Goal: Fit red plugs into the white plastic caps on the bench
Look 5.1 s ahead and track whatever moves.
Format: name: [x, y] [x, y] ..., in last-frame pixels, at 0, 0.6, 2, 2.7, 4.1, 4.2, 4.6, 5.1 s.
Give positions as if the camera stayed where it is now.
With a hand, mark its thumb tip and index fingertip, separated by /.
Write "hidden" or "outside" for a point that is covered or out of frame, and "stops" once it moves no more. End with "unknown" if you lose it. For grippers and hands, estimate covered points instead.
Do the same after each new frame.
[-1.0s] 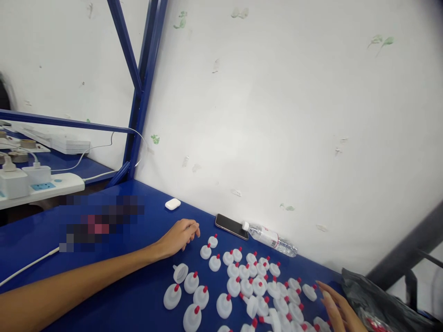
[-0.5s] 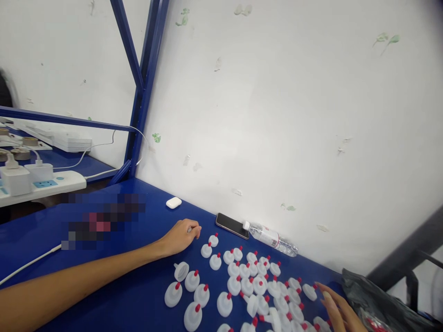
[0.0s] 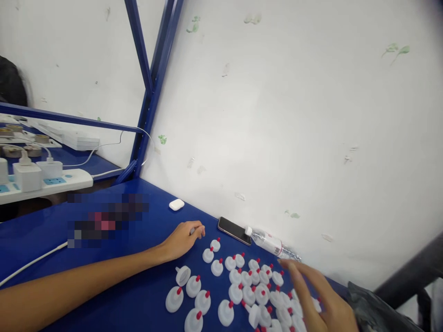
white plastic cap: [193, 230] [200, 236] [201, 234] [198, 244] [204, 244] [204, 243] [209, 251] [213, 244]
left hand: [204, 226]/[203, 237] [209, 238]/[211, 234] [211, 228]/[202, 239] [201, 242]/[200, 247] [213, 244]/[208, 244] [215, 248]/[208, 244] [218, 262]/[207, 252] [222, 242]/[206, 260]

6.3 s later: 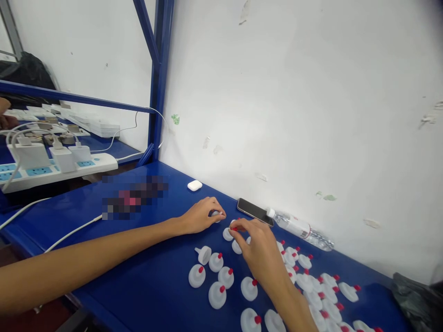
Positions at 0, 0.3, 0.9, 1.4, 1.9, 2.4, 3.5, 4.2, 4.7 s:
white plastic cap: [228, 234] [228, 234] [228, 234] [229, 221] [229, 224] [227, 222] [220, 217] [218, 211] [219, 221]
white plastic cap: [237, 246] [237, 246] [237, 246] [237, 246] [237, 246] [237, 246] [237, 246] [238, 225] [232, 219]
small red plug: [231, 229] [223, 238] [220, 233] stops
small red plug: hidden hidden hidden [235, 218] [235, 222] hidden [227, 231] stops
left hand: [226, 217]/[225, 220] [223, 217]/[224, 218] [223, 213]/[225, 215] [233, 231]/[236, 215] [232, 230]/[237, 221] [230, 227]/[226, 230] [229, 225]/[224, 217] [229, 219]/[229, 213] [230, 226]/[237, 212]
right hand: [233, 230]/[229, 230] [226, 236]/[221, 234] [235, 233]/[229, 227] [238, 220]/[237, 223] [238, 224]/[236, 236] [242, 222]/[236, 232] [236, 228]/[233, 220] [244, 223]/[240, 221] [237, 221]/[236, 218]

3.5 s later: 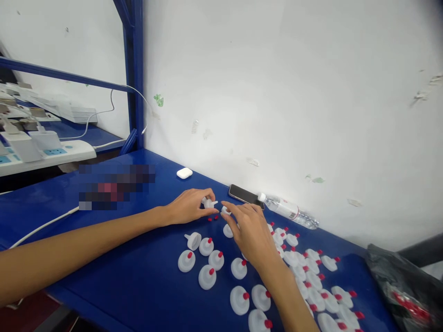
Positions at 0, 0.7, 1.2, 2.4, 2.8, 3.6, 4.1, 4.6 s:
white plastic cap: [228, 231] [227, 211] [220, 204] [214, 208] [215, 209] [215, 211] [212, 208] [217, 213]
left hand: [219, 211]/[214, 203] [218, 205]/[219, 200] [219, 212]/[226, 197] [222, 199]/[203, 212] [222, 197]/[208, 219] [226, 200]/[208, 216] [219, 211]/[213, 213] [220, 218]/[221, 217]
right hand: [226, 213]/[223, 206] [234, 208]/[230, 206] [225, 207]/[225, 204] [231, 204]/[225, 207] [229, 207]/[225, 208] [232, 207]/[227, 209] [224, 215]/[219, 217] [225, 222]/[224, 228]

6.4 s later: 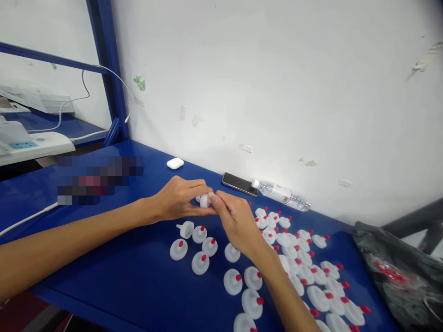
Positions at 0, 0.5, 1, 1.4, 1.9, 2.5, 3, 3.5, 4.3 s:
white plastic cap: [205, 200] [206, 198] [185, 163] [188, 179] [188, 184] stops
white plastic cap: [209, 246] [209, 246] [209, 246] [209, 246] [209, 241] [209, 195] [201, 182] [205, 200] hidden
white plastic cap: [199, 234] [199, 234] [199, 234] [199, 234] [199, 234] [199, 234] [199, 234] [199, 234] [207, 199]
small red plug: [220, 198] [223, 198] [225, 198] [214, 212] stops
left hand: [216, 211]/[210, 200] [216, 186]/[200, 211] [190, 156]/[192, 162] [195, 176]/[195, 178] [195, 172]/[198, 172] [211, 201]/[219, 188] [208, 181]/[205, 193] [207, 206]/[208, 201] [213, 208]/[217, 194]
right hand: [212, 195]/[222, 215] [220, 186]/[221, 208] [224, 197]/[217, 199] [215, 206]/[215, 204] [209, 234]/[210, 236] [216, 193]/[216, 199] [240, 183]/[238, 198] [210, 209]/[211, 213] [214, 196]/[214, 202]

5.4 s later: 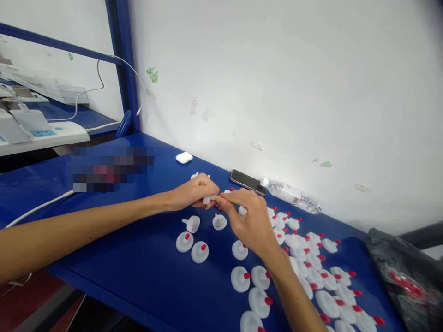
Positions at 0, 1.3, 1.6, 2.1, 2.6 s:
white plastic cap: [208, 200] [218, 197] [218, 194] [207, 191] [213, 193]
left hand: [218, 195]/[204, 207] [224, 204]/[230, 191] [216, 200]/[226, 192] [209, 204]/[201, 200] [203, 208]/[217, 213]
right hand: [219, 196]/[213, 208] [226, 196]/[230, 214] [226, 192]/[228, 212] [214, 195]/[210, 212] [212, 198]/[208, 215]

